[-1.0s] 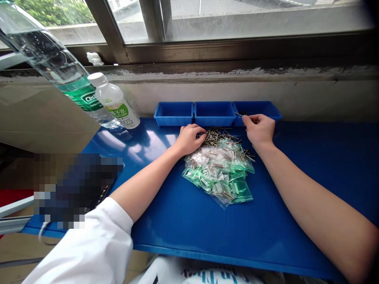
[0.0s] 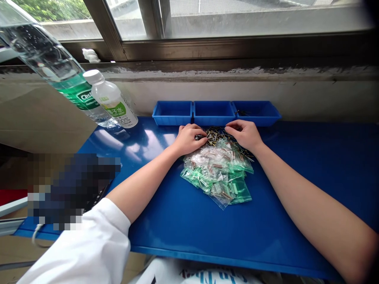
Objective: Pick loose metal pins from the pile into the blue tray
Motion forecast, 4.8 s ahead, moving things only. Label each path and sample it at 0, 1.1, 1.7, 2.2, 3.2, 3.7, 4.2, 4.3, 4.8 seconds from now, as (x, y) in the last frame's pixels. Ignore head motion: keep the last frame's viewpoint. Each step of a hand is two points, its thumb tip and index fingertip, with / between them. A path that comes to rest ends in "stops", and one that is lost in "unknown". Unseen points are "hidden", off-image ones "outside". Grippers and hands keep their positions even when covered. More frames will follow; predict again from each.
thin metal pin: hidden (213, 134) (246, 111) (243, 114) hidden hidden hidden hidden hidden
thin metal pin: hidden hidden hidden hidden hidden hidden (214, 135) (214, 135) (233, 114)
left hand: (208, 138)/(207, 137) (208, 135)/(209, 133) (200, 130)/(202, 126) (203, 134)/(203, 134) (202, 134)/(204, 136) (208, 132)/(208, 127) (210, 138)/(209, 138) (210, 137)/(209, 139) (203, 131)/(204, 127)
right hand: (225, 127)/(226, 127) (217, 136)/(213, 136) (248, 115)/(248, 117) (246, 116)/(247, 120) (231, 129)/(228, 130) (226, 129)/(224, 131) (218, 134)/(216, 137) (218, 134)/(215, 136) (236, 119)/(236, 121)

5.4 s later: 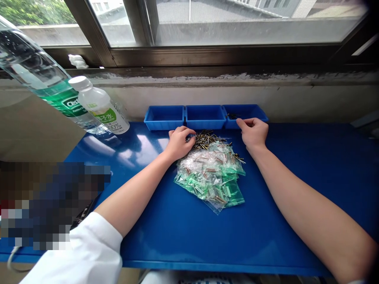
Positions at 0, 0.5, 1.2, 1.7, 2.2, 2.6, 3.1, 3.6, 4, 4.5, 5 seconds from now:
thin metal pin: hidden hidden hidden hidden hidden hidden (215, 137) (215, 129) (210, 125) hidden hidden
left hand: (194, 137)/(196, 135) (190, 135)/(191, 133) (189, 135)/(191, 133) (190, 135)/(191, 133) (190, 135)/(193, 133) (191, 135)/(193, 133) (192, 136)/(194, 135) (192, 134)/(195, 132) (196, 135)/(197, 134) (198, 138)/(198, 140) (200, 143)/(200, 145)
right hand: (237, 119)/(241, 123) (224, 132)/(222, 131) (225, 131)/(225, 114) (232, 125)/(238, 108) (226, 129)/(222, 127) (218, 134)/(215, 137) (217, 137)/(217, 140) (222, 130)/(219, 129) (217, 142)/(205, 129) (211, 142)/(202, 129) (210, 142)/(207, 142)

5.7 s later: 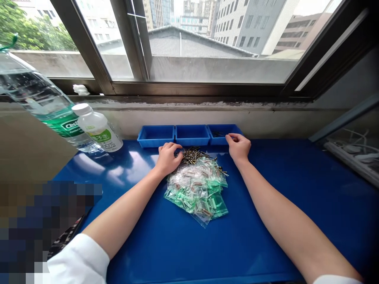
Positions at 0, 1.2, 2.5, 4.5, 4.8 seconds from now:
left hand: (181, 152)/(183, 149) (184, 154)/(186, 153) (193, 158)/(195, 153) (164, 100)/(167, 99) (183, 144)/(182, 146)
right hand: (227, 135)/(228, 135) (206, 152)/(204, 154) (195, 152)/(196, 151) unknown

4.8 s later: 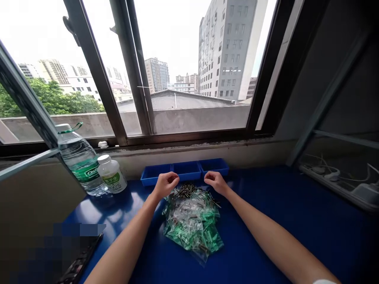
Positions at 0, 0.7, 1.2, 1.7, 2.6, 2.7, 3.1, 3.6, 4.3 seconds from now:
thin metal pin: hidden hidden (201, 179) (210, 171) hidden hidden hidden hidden hidden
thin metal pin: hidden hidden hidden hidden (204, 187) (205, 188) (204, 184) (211, 169) hidden
left hand: (180, 180)/(179, 181) (177, 186)/(178, 187) (178, 187)/(180, 187) (179, 187)/(181, 188) (180, 189)/(183, 185) stops
right hand: (204, 180)/(206, 182) (201, 187)/(199, 186) (202, 181)/(202, 181) (212, 172)/(211, 168) (214, 189)/(206, 188) (213, 190)/(207, 190) (207, 184)/(207, 184) (213, 169)/(214, 169) (203, 185)/(195, 186)

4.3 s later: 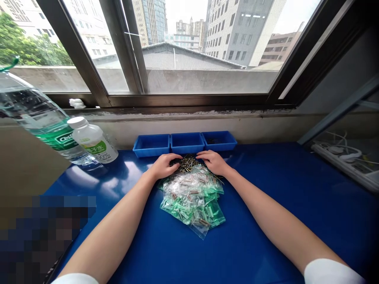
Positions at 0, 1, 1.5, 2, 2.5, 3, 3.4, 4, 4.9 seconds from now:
thin metal pin: hidden (205, 148) (211, 141) hidden hidden hidden hidden hidden hidden
thin metal pin: hidden hidden hidden hidden (200, 158) (202, 151) (208, 148) hidden hidden
right hand: (204, 159)/(195, 159) (207, 151)/(206, 150) (214, 147)/(215, 138) (206, 155)/(204, 155) (203, 159)/(203, 161) (205, 153)/(206, 155) (212, 151)/(210, 151) (212, 152)/(214, 134) (202, 160)/(199, 161)

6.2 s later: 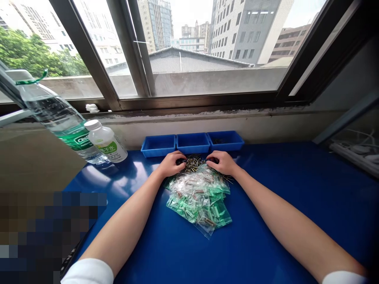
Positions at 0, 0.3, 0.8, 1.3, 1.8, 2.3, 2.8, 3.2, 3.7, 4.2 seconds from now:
thin metal pin: hidden hidden (208, 157) (212, 151) (209, 144) hidden hidden hidden hidden hidden
thin metal pin: hidden hidden hidden hidden hidden hidden hidden (212, 162) (210, 156) (219, 141)
right hand: (207, 162)/(206, 160) (208, 162)/(205, 159) (210, 156)/(209, 157) (214, 152)/(212, 152) (211, 148)/(209, 144) (218, 149)/(220, 137) (218, 158)/(213, 157) (216, 162)/(215, 163) (213, 157)/(215, 157) (223, 144)/(224, 145)

